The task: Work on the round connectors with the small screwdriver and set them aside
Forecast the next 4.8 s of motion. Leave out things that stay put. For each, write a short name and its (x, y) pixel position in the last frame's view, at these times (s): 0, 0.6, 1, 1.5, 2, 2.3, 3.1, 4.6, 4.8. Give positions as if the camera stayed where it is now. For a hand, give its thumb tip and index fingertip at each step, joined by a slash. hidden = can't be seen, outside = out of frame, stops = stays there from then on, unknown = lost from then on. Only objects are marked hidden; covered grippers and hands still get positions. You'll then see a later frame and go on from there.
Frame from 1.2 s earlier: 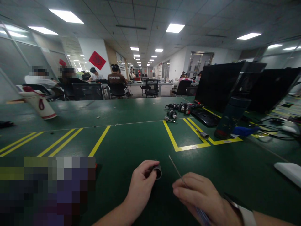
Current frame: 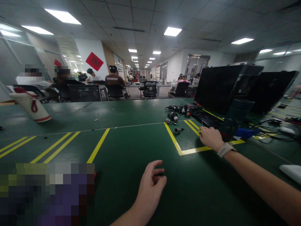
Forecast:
small screwdriver with purple handle: (174, 166) (175, 170) (174, 178) (188, 165) (187, 165) (185, 163) (185, 166) (190, 201) (188, 204)
round metal connector with shaft: (197, 159) (178, 183) (174, 180) (168, 177) (160, 171) (171, 176) (164, 169) (169, 176) (168, 176)
left hand: (163, 175)/(162, 163) (165, 193)/(175, 174) (167, 187)/(174, 183) (150, 174)/(162, 167) (158, 173)/(160, 160) (161, 177)/(162, 163) (161, 185)/(175, 180) (163, 172)/(163, 166) (164, 173)/(162, 167)
right hand: (196, 134)/(196, 130) (174, 190)/(169, 173) (173, 206)/(165, 181) (183, 164)/(178, 165) (183, 164)/(184, 173) (183, 159)/(182, 167) (181, 160)/(180, 167) (184, 203)/(173, 194) (182, 204)/(171, 197)

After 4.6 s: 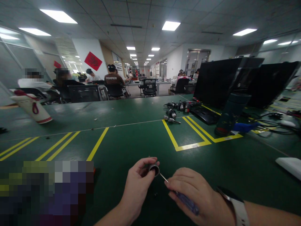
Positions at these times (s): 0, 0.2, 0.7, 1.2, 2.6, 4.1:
small screwdriver with purple handle: (179, 193) (177, 197) (175, 200) (175, 182) (172, 175) (176, 191)
round metal connector with shaft: (154, 170) (153, 170) (154, 171) (150, 165) (152, 167) (154, 171)
left hand: (157, 168)/(157, 162) (158, 169)/(157, 163) (158, 170)/(157, 165) (150, 166)/(150, 157) (152, 166)/(153, 158) (156, 167)/(158, 161)
right hand: (174, 195)/(162, 187) (172, 196)/(161, 191) (169, 199)/(161, 199) (169, 183)/(169, 189) (166, 175)/(166, 180) (172, 193)/(161, 185)

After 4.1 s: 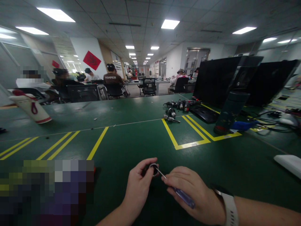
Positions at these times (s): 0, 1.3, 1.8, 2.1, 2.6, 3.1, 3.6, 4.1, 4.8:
small screwdriver with purple handle: (175, 189) (177, 166) (176, 162) (174, 173) (172, 187) (173, 188) (173, 188) (173, 189) (175, 174)
round metal connector with shaft: (154, 169) (149, 163) (150, 164) (152, 166) stops
left hand: (155, 165)/(158, 160) (147, 165)/(149, 154) (150, 167)/(151, 155) (152, 167)/(153, 156) (151, 167)/(155, 156) (152, 167)/(156, 157) (154, 166)/(154, 155) (155, 166)/(155, 158) (153, 167)/(153, 158)
right hand: (172, 190)/(161, 183) (170, 166)/(172, 174) (174, 161)/(170, 164) (169, 177)/(162, 176) (169, 191)/(158, 183) (170, 191)/(159, 183) (170, 191)/(160, 183) (171, 190)/(160, 183) (169, 177)/(162, 177)

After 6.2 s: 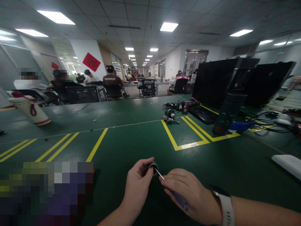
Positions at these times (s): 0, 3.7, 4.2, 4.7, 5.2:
small screwdriver with purple handle: (172, 191) (181, 139) (170, 167) (171, 174) (178, 194)
round metal connector with shaft: (170, 121) (181, 143) (161, 195) (144, 184) (143, 184)
round metal connector with shaft: (153, 168) (196, 149) stops
right hand: (169, 192)/(160, 185) (183, 145)/(177, 143) (165, 200)/(158, 184) (166, 189)/(155, 169) (173, 200)/(171, 204)

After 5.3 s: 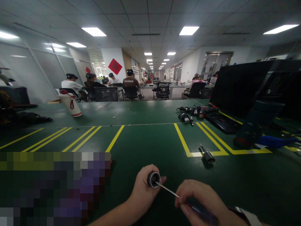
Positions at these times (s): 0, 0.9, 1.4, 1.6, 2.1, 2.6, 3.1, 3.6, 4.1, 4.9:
small screwdriver with purple handle: (187, 202) (185, 167) (187, 169) (188, 170) (188, 171) (188, 172) (187, 172) (189, 174) (197, 168) (133, 124)
round metal connector with shaft: (154, 180) (162, 165) (163, 166) (163, 165) (164, 168) (162, 167) (163, 168) (163, 169) (162, 166) (150, 157)
left hand: (164, 179)/(158, 182) (172, 165)/(167, 166) (173, 165)/(167, 168) (171, 165)/(166, 168) (172, 166)/(167, 169) (172, 165)/(166, 170) (172, 167)/(166, 171) (172, 167)/(166, 172) (172, 165)/(166, 169) (158, 151)/(154, 157)
right hand: (184, 208)/(180, 213) (180, 158)/(182, 170) (182, 159)/(182, 172) (183, 161)/(185, 175) (183, 161)/(184, 175) (183, 163)/(184, 176) (182, 162)/(184, 177) (183, 164)/(186, 178) (192, 160)/(196, 173) (130, 129)/(130, 126)

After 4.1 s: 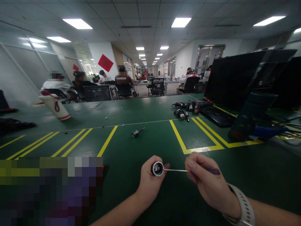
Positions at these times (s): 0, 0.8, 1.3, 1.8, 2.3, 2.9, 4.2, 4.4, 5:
small screwdriver with purple handle: (194, 171) (126, 124) (126, 124) (134, 128) (191, 120) (183, 166) (182, 180) (182, 176) (182, 179)
round metal connector with shaft: (158, 168) (144, 161) (142, 160) (144, 163) (153, 167) (152, 167) (157, 171) stops
left hand: (169, 167)/(162, 172) (153, 152)/(149, 160) (154, 152)/(150, 159) (156, 156)/(151, 162) (165, 163)/(159, 168) (163, 165)/(157, 169) (164, 169)/(161, 173) stops
right hand: (188, 163)/(193, 176) (123, 130)/(122, 127) (123, 130)/(123, 126) (133, 133)/(132, 129) (187, 117)/(186, 114) (174, 161)/(176, 169) (176, 183)/(177, 189) (174, 179)/(177, 182) (176, 181)/(177, 187)

